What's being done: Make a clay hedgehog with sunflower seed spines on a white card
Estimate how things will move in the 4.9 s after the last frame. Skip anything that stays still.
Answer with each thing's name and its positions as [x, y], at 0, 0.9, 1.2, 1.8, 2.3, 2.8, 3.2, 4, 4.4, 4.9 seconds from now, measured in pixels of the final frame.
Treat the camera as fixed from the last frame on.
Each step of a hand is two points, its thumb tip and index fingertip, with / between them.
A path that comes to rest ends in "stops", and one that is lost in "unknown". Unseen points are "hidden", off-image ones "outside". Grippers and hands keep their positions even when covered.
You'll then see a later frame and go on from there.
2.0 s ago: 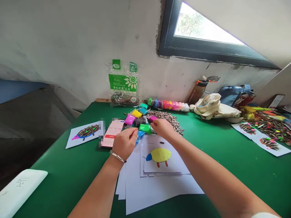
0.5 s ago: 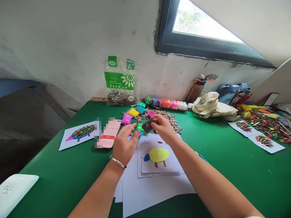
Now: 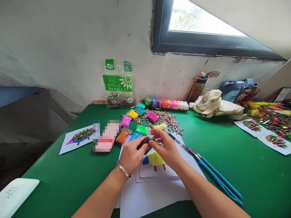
right hand: [151, 142]/[151, 132] [156, 139]/[154, 139] [156, 139]/[152, 141] [157, 139]/[151, 140] [154, 140]/[149, 143] [154, 141]/[150, 144] [154, 142]/[153, 147] [154, 140]/[154, 145] [154, 139]/[153, 142] [155, 137]/[154, 138]

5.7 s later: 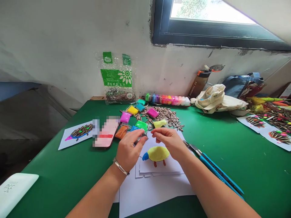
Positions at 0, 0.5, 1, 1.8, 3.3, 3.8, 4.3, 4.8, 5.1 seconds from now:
small bit of black clay: [151, 133] [152, 135] [151, 137] [153, 133] [149, 140] hidden hidden hidden hidden
left hand: [145, 137]/[145, 131] [147, 138]/[148, 136] [145, 137]/[147, 137] [147, 139]/[149, 139] [147, 141]/[150, 142] [151, 140]/[153, 144] [153, 140]/[152, 143] stops
right hand: [154, 134]/[151, 133] [153, 133]/[153, 138] [151, 136]/[151, 140] [154, 132]/[155, 140] [152, 139]/[147, 141] [151, 141]/[144, 139] [153, 145]/[146, 140] [152, 143]/[146, 142] [151, 142]/[148, 141]

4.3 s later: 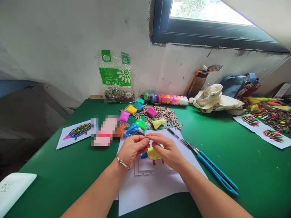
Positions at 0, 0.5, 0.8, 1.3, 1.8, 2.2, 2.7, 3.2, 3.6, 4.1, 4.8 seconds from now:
small bit of black clay: hidden hidden hidden hidden hidden [147, 145] [146, 149] [145, 153] [145, 155] stops
left hand: [151, 139]/[151, 141] [152, 140]/[152, 142] [152, 140]/[152, 141] [153, 142]/[153, 142] [152, 137]/[155, 147] [148, 134]/[148, 141] stops
right hand: [152, 143]/[145, 139] [151, 142]/[145, 141] [150, 141]/[146, 140] [150, 142]/[146, 141] [151, 141]/[148, 144] [150, 147]/[147, 149] [148, 153]/[149, 158] [148, 154]/[147, 158] [152, 155]/[151, 160] [150, 156]/[148, 160] [151, 156]/[148, 159]

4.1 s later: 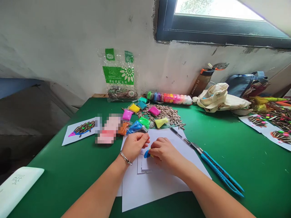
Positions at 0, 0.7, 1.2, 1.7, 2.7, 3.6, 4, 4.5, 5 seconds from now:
left hand: [150, 133]/[150, 139] [150, 133]/[150, 139] [150, 132]/[150, 138] [149, 135]/[149, 139] [150, 148]/[148, 151] [150, 150]/[147, 150] [148, 149]/[147, 150] [150, 149]/[147, 149] [148, 146]/[147, 148]
right hand: [153, 155]/[151, 158] [154, 155]/[151, 157] [160, 147]/[153, 150] unknown

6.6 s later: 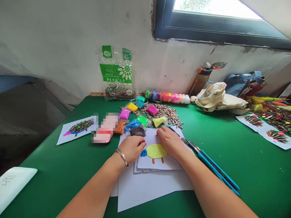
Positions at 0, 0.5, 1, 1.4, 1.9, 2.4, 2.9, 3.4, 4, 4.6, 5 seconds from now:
single sunflower seed: [157, 134] [158, 136] [157, 146] [155, 157] [154, 161] [154, 160] [154, 160] [153, 163] [155, 160] [152, 159] [152, 159]
left hand: [145, 143]/[145, 146] [145, 141]/[145, 146] [146, 142]/[148, 143] [148, 167]/[154, 160] [150, 168]/[157, 162] [150, 168]/[155, 161] [150, 169]/[156, 162] [150, 168]/[156, 163] [150, 169]/[156, 163] [147, 166]/[153, 165] unknown
right hand: [161, 135]/[159, 136] [161, 137]/[157, 137] [162, 145]/[157, 149] [159, 156]/[156, 161] [158, 159]/[156, 163] [157, 157]/[156, 161] [157, 156]/[156, 161] [156, 163]/[156, 168] [159, 158]/[156, 162] [155, 157]/[154, 164] [155, 157]/[153, 162]

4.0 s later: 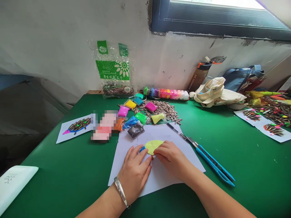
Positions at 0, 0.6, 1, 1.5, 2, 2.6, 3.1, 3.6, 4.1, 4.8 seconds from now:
single sunflower seed: [154, 156] [151, 155] [151, 155] [151, 156] [153, 153] [162, 148] [162, 149] [158, 151] [156, 152] [153, 153]
right hand: [157, 153]/[155, 158] [154, 153]/[153, 160] [154, 153]/[152, 157] [155, 154]/[152, 159] [158, 152]/[155, 156] [165, 147]/[161, 152] [165, 147]/[162, 152] [162, 150]/[158, 153] [160, 150]/[156, 154] [158, 150]/[154, 155]

